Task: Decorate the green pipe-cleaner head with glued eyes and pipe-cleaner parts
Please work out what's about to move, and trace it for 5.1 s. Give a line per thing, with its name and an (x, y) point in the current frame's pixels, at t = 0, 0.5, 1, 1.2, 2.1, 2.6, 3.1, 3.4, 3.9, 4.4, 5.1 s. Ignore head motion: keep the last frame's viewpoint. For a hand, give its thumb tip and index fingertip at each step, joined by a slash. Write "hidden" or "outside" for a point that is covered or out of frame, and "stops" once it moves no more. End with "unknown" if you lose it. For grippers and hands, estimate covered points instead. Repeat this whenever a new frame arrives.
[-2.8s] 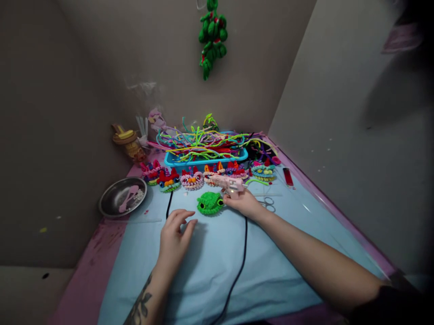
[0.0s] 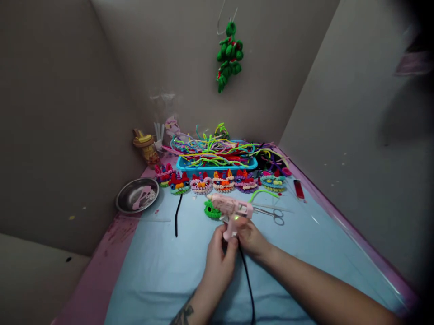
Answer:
pink hot glue gun: (233, 211) (117, 256) (125, 249) (124, 250) (125, 246) stops
left hand: (236, 238)/(235, 231) (121, 282)/(120, 280) (106, 279)/(111, 271) (111, 274)/(105, 276) (218, 216)/(220, 202) (220, 214)/(223, 202) (216, 215)/(218, 199) (217, 215)/(222, 200) unknown
right hand: (239, 221)/(218, 220) (235, 205)/(234, 206) (234, 207)/(232, 206) (235, 206)/(232, 205) (229, 205)/(228, 205) (227, 206)/(228, 208) (229, 205)/(227, 207) (227, 206)/(226, 208) (226, 206)/(225, 207) (226, 206)/(224, 207) (235, 195)/(230, 201)

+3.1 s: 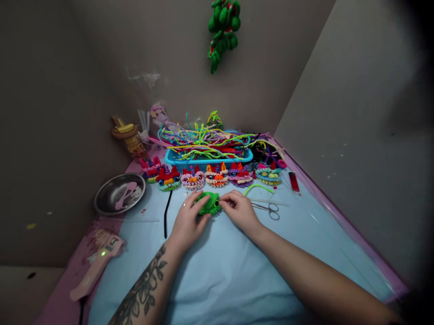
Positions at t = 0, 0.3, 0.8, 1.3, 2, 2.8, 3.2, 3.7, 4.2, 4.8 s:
right hand: (222, 202)/(220, 204) (220, 203)/(219, 205) (219, 203)/(218, 205) (218, 203)/(217, 205) (229, 192)/(223, 198) (228, 219)/(236, 219) (232, 216)/(221, 209) (233, 213)/(227, 207) (224, 220)/(221, 211) (236, 214)/(232, 206)

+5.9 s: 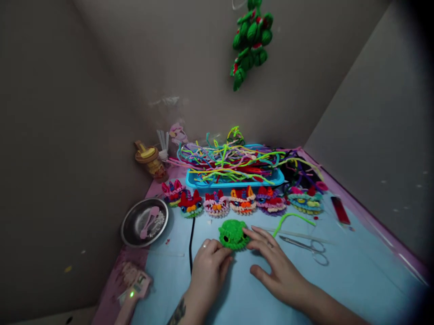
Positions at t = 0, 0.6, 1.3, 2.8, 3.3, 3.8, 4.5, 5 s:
orange pipe cleaner: hidden hidden hidden (257, 253) (264, 276) (255, 268) (193, 275) (195, 271)
left hand: (229, 257)/(235, 254) (220, 252)/(224, 254) (217, 247)/(221, 248) unknown
right hand: (251, 268)/(246, 251) (268, 211)/(262, 205) (250, 166)/(251, 167) (317, 253)/(316, 261) (323, 277)/(324, 285) (318, 268)/(319, 275) (264, 245)/(261, 241) (268, 244)/(265, 247)

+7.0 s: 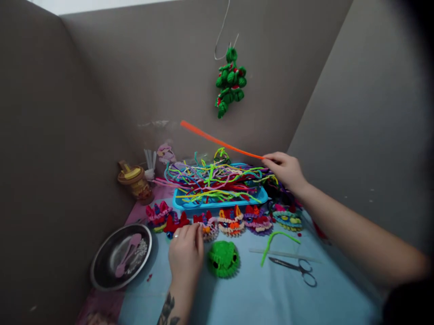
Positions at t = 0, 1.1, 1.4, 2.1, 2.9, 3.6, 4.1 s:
pile of colorful pipe cleaners: (220, 183) (214, 173) (214, 173) (217, 167) stops
left hand: (200, 230)/(201, 226) (200, 233)/(202, 234) (200, 233)/(202, 235) (202, 234)/(205, 233) (205, 234)/(207, 232) stops
right hand: (264, 160)/(261, 160) (221, 176)/(208, 174) (223, 176)/(214, 178) (221, 180)/(216, 176) (224, 169)/(216, 172) (241, 181)/(239, 183) (238, 186)/(237, 186)

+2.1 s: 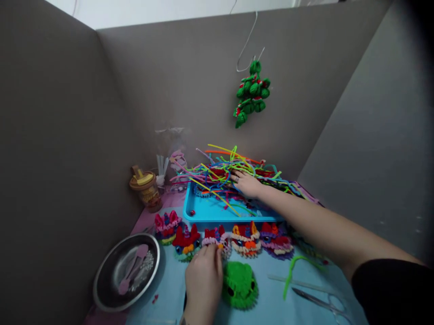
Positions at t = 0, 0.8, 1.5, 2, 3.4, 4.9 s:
small red pom-pom: hidden hidden hidden (252, 197) (205, 242) (204, 241)
left hand: (216, 251)/(219, 249) (220, 252)/(222, 250) (220, 252)/(221, 249) (222, 250)/(223, 248) (203, 238)/(206, 243) (204, 236)/(205, 240)
right hand: (235, 191)/(229, 186) (238, 180)/(229, 182) (256, 193)/(253, 195) (255, 199)/(253, 199) (239, 195)/(231, 189) (233, 180)/(234, 187)

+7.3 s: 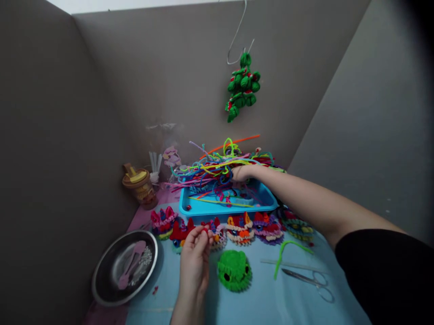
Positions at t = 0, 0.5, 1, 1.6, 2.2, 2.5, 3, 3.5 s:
pile of colorful pipe cleaners: (225, 167) (226, 169) (227, 171) (229, 173) (228, 172) (226, 177) (226, 175) (225, 180)
left hand: (208, 231)/(202, 228) (208, 231)/(203, 229) (203, 231)/(200, 230) (204, 232)/(201, 231) (202, 238)/(199, 226) (200, 239)/(197, 225) (198, 237)/(196, 225) (205, 238)/(202, 226)

